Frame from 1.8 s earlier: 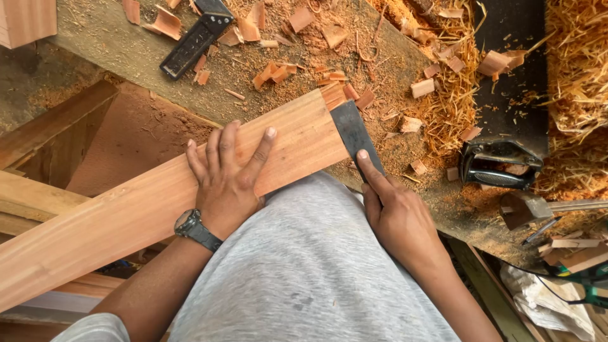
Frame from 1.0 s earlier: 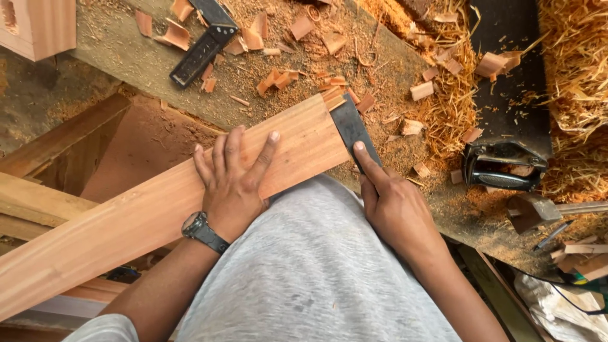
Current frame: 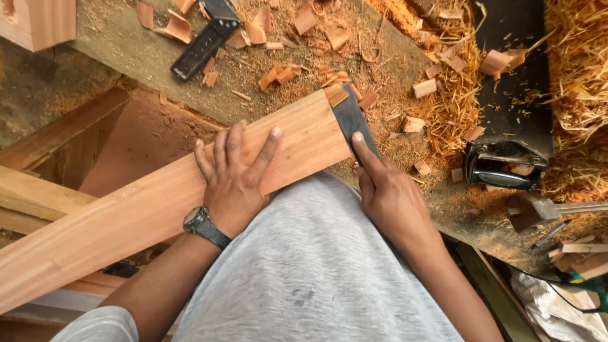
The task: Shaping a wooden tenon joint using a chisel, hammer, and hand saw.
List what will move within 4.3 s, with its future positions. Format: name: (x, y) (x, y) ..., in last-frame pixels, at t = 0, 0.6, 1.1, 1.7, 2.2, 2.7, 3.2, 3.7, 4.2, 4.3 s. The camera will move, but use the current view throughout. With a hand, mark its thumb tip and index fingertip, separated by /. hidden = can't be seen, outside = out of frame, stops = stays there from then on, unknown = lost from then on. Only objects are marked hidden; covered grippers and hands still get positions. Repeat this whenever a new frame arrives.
long wooden plank with tenon: (159, 206) (156, 205) (157, 205) (158, 205) (156, 205) (239, 151) (239, 147) (234, 146) (227, 150) (96, 203)
wide steel chisel: (363, 142) (362, 140) (362, 139) (365, 142) (420, 131) (408, 147) (404, 156) (404, 160) (410, 152) (413, 148)
left hand: (272, 191)/(277, 131) (267, 197)/(276, 132) (281, 188)/(274, 130) (273, 192)/(277, 132) (263, 197)/(275, 128) (238, 175)/(275, 104) (250, 181)/(269, 98) (240, 173)/(270, 98) (241, 180)/(267, 98) (244, 172)/(268, 97)
right hand: (362, 168)/(356, 137) (362, 172)/(356, 139) (360, 168)/(355, 136) (365, 171)/(360, 138) (413, 165)/(420, 129) (396, 168)/(425, 139) (393, 170)/(420, 148) (391, 174)/(422, 152) (397, 167)/(426, 146) (398, 167)/(428, 145)

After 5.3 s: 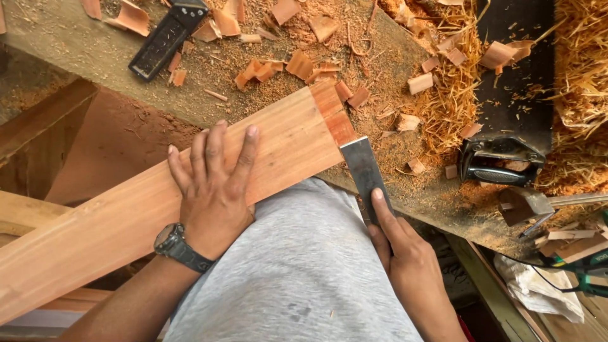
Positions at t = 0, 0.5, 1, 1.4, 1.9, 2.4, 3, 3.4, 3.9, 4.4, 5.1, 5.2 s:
wide steel chisel: (373, 193) (368, 189) (366, 181) (365, 179) (364, 176) (364, 177) (359, 162) (360, 163) (359, 157) (359, 154) (356, 147) (356, 138)
left hand: (239, 197)/(253, 130) (235, 185)/(251, 130) (235, 182)/(252, 131) (237, 182)/(251, 131) (232, 174)/(250, 129) stops
right hand: (370, 233)/(377, 194) (364, 229)/(371, 188) (364, 219)/(369, 179) (365, 217)/(367, 177) (362, 216)/(366, 174) (365, 218)/(366, 175) (361, 201)/(361, 159) (361, 203)/(362, 161) (362, 197)/(362, 154) (361, 194)/(360, 153) (359, 185)/(358, 143) (358, 178)/(358, 135)

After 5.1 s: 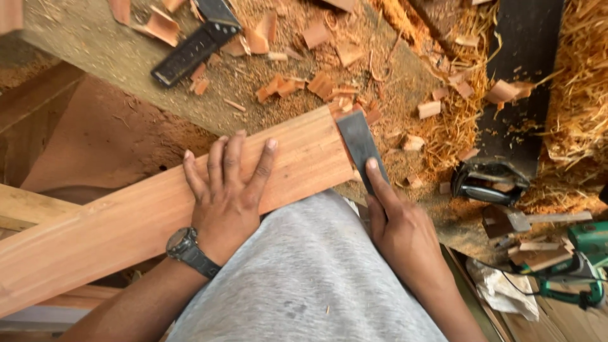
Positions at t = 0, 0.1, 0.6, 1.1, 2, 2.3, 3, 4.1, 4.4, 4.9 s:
long wooden plank with tenon: (146, 216) (149, 214) (147, 213) (144, 215) outside outside outside outside outside outside
wide steel chisel: (369, 165) (369, 157) (369, 157) (368, 155) (405, 169) (463, 250) stops
left hand: (251, 186)/(271, 144) (248, 186)/(272, 143) (250, 186)/(271, 144) (249, 186)/(271, 144) outside/(271, 303) outside outside outside/(288, 314) outside/(282, 302) (245, 320)/(285, 251)
right hand: (370, 201)/(371, 161) (369, 195)/(371, 154) (368, 195)/(370, 154) (367, 192)/(369, 150) (400, 187)/(422, 158) (390, 333)/(419, 304) outside/(392, 316) (394, 288)/(389, 245) (393, 298)/(383, 241) (388, 260)/(380, 204)

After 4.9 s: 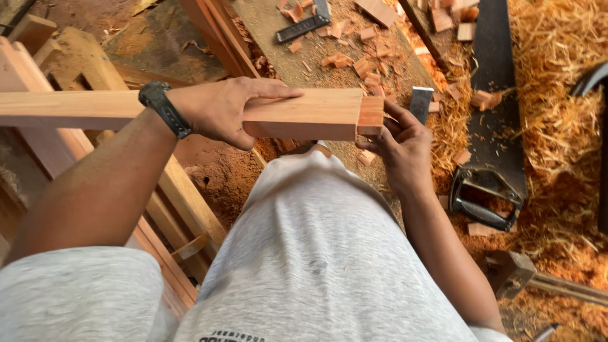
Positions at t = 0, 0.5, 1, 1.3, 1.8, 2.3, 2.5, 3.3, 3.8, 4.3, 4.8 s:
long wooden plank with tenon: (133, 109) (190, 118) (202, 120) (207, 114) (211, 112) (209, 116) (206, 117) (204, 118) stops
wide steel chisel: (419, 109) (413, 137) (394, 172) (374, 172) (371, 171) (371, 160) (370, 164) (369, 158) stops
left hand: (247, 142)/(302, 95) (284, 155)/(316, 112) (288, 136)/(318, 112) stops
right hand: (372, 125)/(377, 99) (396, 165)/(422, 139) (384, 199)/(396, 167) (364, 198)/(372, 175) (361, 196)/(368, 177) (359, 185)/(367, 163) (360, 188)/(367, 166) (359, 180)/(365, 158) (359, 176)/(364, 154) stops

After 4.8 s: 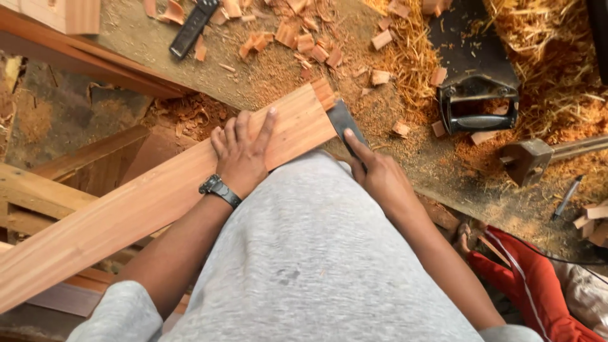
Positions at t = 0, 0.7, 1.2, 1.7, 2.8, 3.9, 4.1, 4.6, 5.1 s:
wide steel chisel: (351, 136) (347, 129) (346, 128) (346, 129) (343, 125) (344, 122) (344, 123) (343, 118) (339, 117)
right hand: (350, 159)/(344, 130) (351, 156)/(345, 127) (349, 156)/(342, 128) (348, 155)/(340, 126) (344, 150)/(337, 119) (347, 145)/(336, 120) (350, 145)/(340, 120) (345, 139)/(335, 115) (344, 140)/(334, 112)

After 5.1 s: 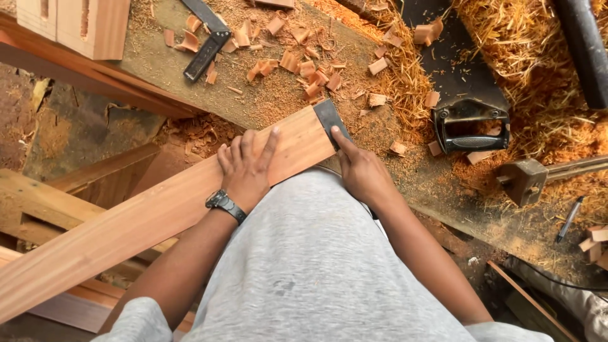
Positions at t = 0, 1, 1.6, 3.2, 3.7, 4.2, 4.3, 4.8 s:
long wooden plank with tenon: (168, 206) (168, 216) (188, 228) (80, 237) (65, 305) (38, 336) outside outside
wide steel chisel: (337, 133) (389, 115) (362, 120) stops
left hand: (262, 163)/(276, 132) (273, 175)/(250, 157) (254, 176)/(249, 185) (94, 261)/(115, 247) (29, 320)/(39, 271) outside outside outside
right hand: (342, 155)/(333, 129) (385, 139)/(397, 115) (357, 144)/(358, 120) unknown

